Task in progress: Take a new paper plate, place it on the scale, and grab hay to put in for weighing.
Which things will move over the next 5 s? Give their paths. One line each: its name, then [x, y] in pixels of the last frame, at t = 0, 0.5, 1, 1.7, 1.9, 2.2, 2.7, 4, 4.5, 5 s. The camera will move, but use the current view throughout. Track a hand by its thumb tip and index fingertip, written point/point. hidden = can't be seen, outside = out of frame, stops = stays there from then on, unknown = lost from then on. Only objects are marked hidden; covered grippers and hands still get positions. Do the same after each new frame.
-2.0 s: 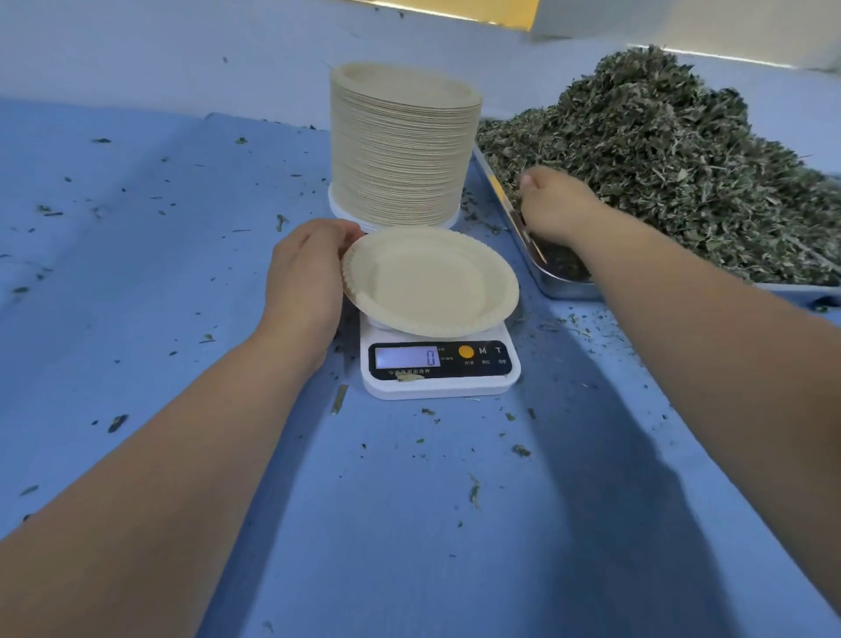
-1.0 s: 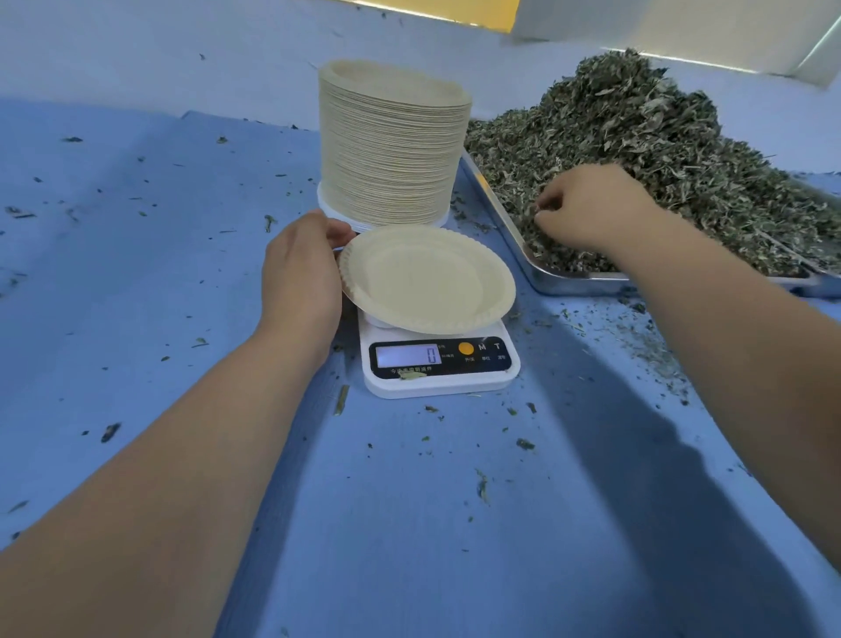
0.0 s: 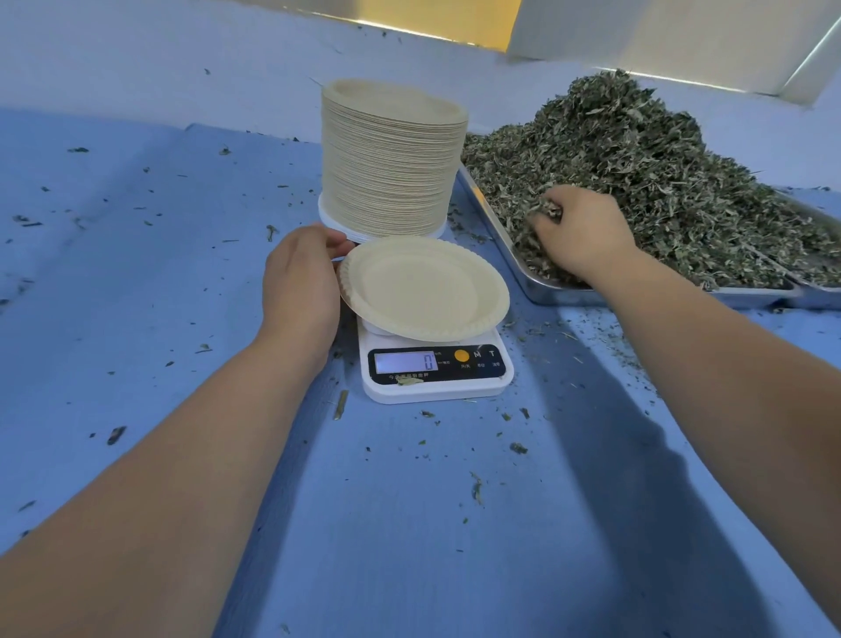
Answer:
handful of dried green hay: [547, 214] [551, 217] [551, 169] [427, 262] [417, 272] [404, 281] [416, 278] stops
left hand: [315, 237]/[347, 240] [321, 242]/[353, 238] [323, 248]/[350, 239] [328, 244]/[357, 242] [332, 246]/[358, 242] [333, 245]/[358, 245] [340, 245]/[359, 249] [365, 245]/[390, 232] [363, 245]/[384, 233] [363, 243]/[379, 231]
right hand: [534, 214]/[539, 209] [534, 210]/[548, 226] [529, 159]/[529, 167] [415, 205]/[422, 215] [408, 243]/[398, 236] [430, 280]/[387, 271] [479, 265]/[446, 247] [469, 280]/[453, 247] [470, 263]/[466, 251] [480, 258]/[482, 242]

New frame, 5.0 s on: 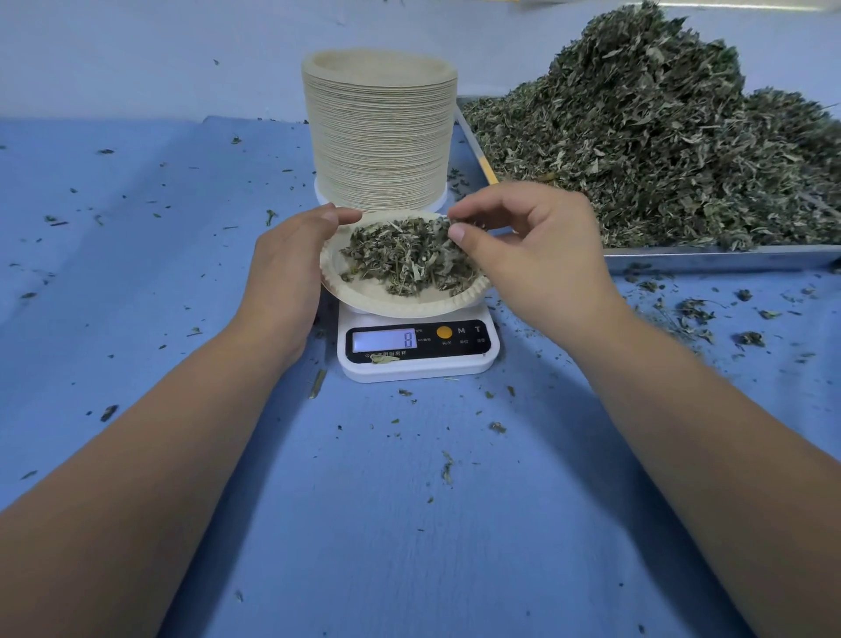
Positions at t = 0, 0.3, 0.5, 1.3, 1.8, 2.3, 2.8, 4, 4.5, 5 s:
handful of dried green hay: [407, 255] [407, 255] [407, 255] [407, 255] [379, 258] [396, 262] stops
left hand: [339, 220]/[359, 207] [336, 220]/[359, 208] [332, 225]/[355, 211] [332, 225]/[356, 216] [330, 225]/[348, 212] [331, 224]/[354, 213] [334, 222]/[356, 211] [334, 225]/[355, 214] [337, 228]/[356, 216] [363, 232]/[372, 211]
right hand: [457, 228]/[454, 210] [492, 197]/[493, 178] [562, 182]/[560, 162] [413, 232]/[414, 189] [384, 243]/[373, 229] [389, 202]/[382, 184] [530, 149]/[528, 139] [545, 195]/[526, 191] [409, 243]/[386, 212] [410, 258]/[394, 250]

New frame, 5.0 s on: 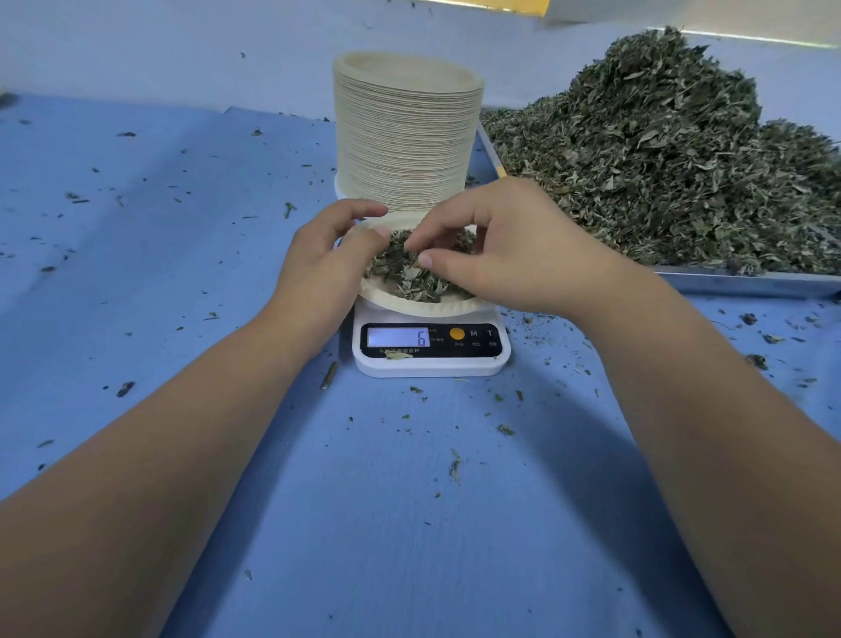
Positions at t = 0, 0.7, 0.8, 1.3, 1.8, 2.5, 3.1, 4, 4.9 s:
beige paper plate: [426, 267] [426, 267] [426, 267] [426, 267] [426, 267] [426, 267] [426, 267] [426, 267] [411, 256]
left hand: [386, 230]/[395, 210] [373, 227]/[395, 220] [369, 223]/[385, 212] [362, 225]/[378, 210] [359, 222]/[375, 210] [354, 221]/[374, 208] [402, 244]/[385, 192] [376, 229]/[394, 199] [340, 222]/[360, 220]
right hand: [431, 259]/[415, 250] [489, 186]/[473, 192] [528, 200]/[540, 222] [559, 243]/[550, 253] [564, 196]/[558, 202] [407, 237]/[394, 237] [427, 245]/[410, 242] [548, 232]/[550, 243] [479, 231]/[489, 246]

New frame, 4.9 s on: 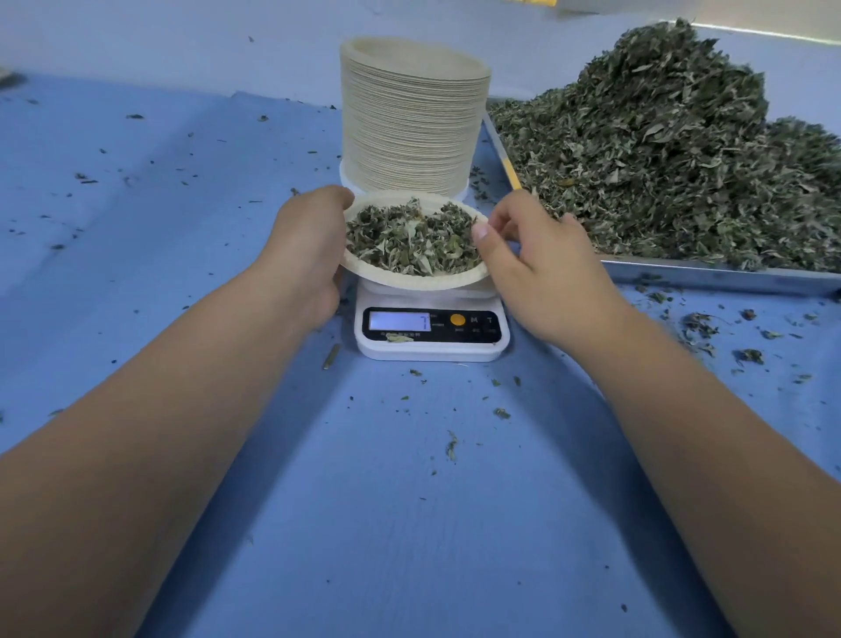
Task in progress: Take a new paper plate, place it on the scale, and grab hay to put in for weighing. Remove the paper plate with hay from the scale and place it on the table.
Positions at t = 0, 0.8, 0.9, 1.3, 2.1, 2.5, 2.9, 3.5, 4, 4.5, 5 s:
beige paper plate: [417, 242] outside outside outside outside outside outside outside hidden hidden hidden
beige paper plate: [415, 59] [415, 59] [415, 59] [415, 59] [415, 59] [415, 59] [415, 59] [415, 59] [415, 59] [415, 59] [443, 72]
handful of dried green hay: [414, 238] outside outside outside outside outside outside outside hidden hidden hidden
left hand: [347, 208]/[367, 206] outside outside outside outside outside outside outside [313, 124]/[334, 106] [387, 66]/[417, 73] [392, 70]/[414, 78]
right hand: [484, 219]/[494, 235] outside outside outside outside outside outside outside [392, 162]/[370, 119] [535, 215]/[538, 202] [523, 230]/[541, 215]

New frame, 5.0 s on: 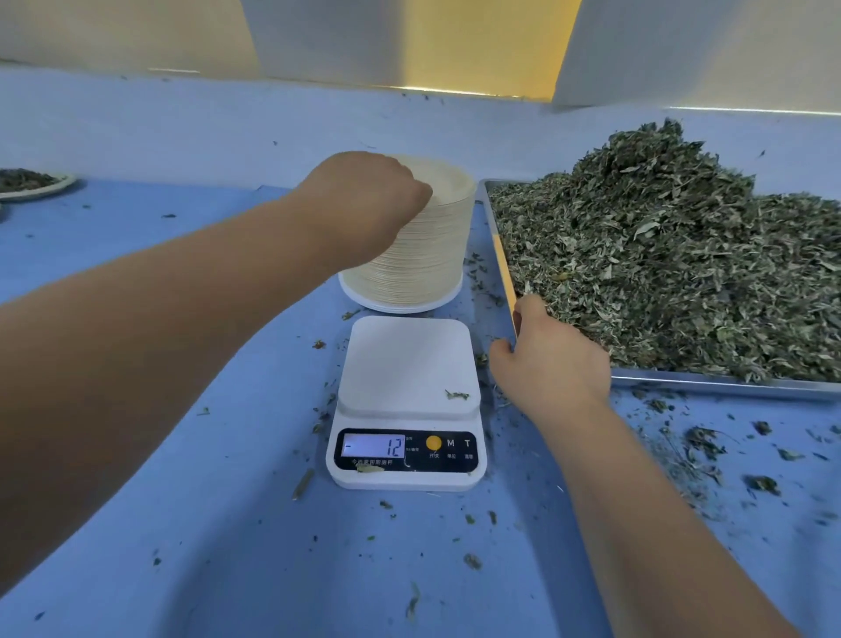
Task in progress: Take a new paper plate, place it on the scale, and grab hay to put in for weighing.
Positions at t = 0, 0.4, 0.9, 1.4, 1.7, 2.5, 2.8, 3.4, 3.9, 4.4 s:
beige paper plate: [431, 180] [434, 179] [427, 183] [402, 355] [409, 363] stops
handful of dried green hay: hidden hidden hidden hidden hidden hidden hidden hidden [554, 272] [388, 370]
left hand: [373, 196]/[396, 198] [391, 195]/[426, 176] [339, 203]/[363, 194] [321, 336]/[337, 318] [311, 349]/[325, 318] [304, 331]/[333, 330] [306, 332]/[333, 330] [306, 326]/[332, 324] stops
right hand: [508, 334]/[526, 317] [508, 335]/[523, 314] [509, 341]/[522, 316] [504, 350]/[523, 311] [506, 351]/[519, 312] [501, 340]/[539, 349] [510, 321]/[538, 351] [522, 311]/[550, 354] [536, 250]/[559, 298] [345, 314]/[367, 316]

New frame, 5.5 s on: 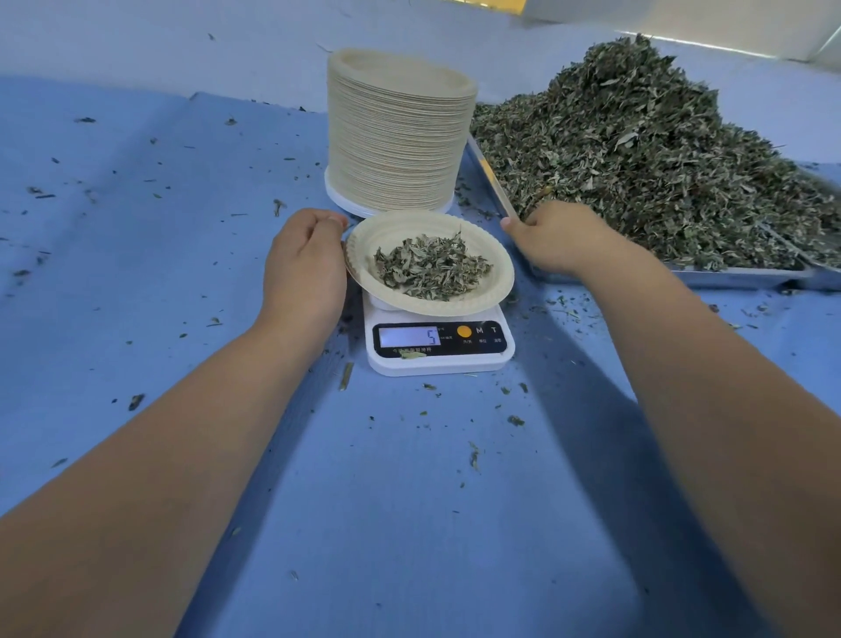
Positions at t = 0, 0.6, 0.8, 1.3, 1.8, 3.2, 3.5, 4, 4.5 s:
small bunch of dried green hay: hidden [533, 224] [503, 191] [398, 222] [422, 235] [422, 235] hidden hidden hidden
left hand: [330, 222]/[353, 226] [326, 224]/[351, 225] [329, 219]/[354, 221] [332, 220]/[354, 224] [345, 220]/[366, 212] [362, 211]/[380, 178] [355, 218]/[369, 192] [353, 217]/[367, 201] [354, 218]/[370, 203]
right hand: [505, 214]/[542, 253] [540, 181]/[554, 227] [509, 140]/[529, 195] [406, 185]/[413, 226] [410, 186]/[419, 214] [507, 224]/[499, 218] [390, 195]/[412, 195] [426, 180]/[420, 186] [471, 162]/[469, 160]

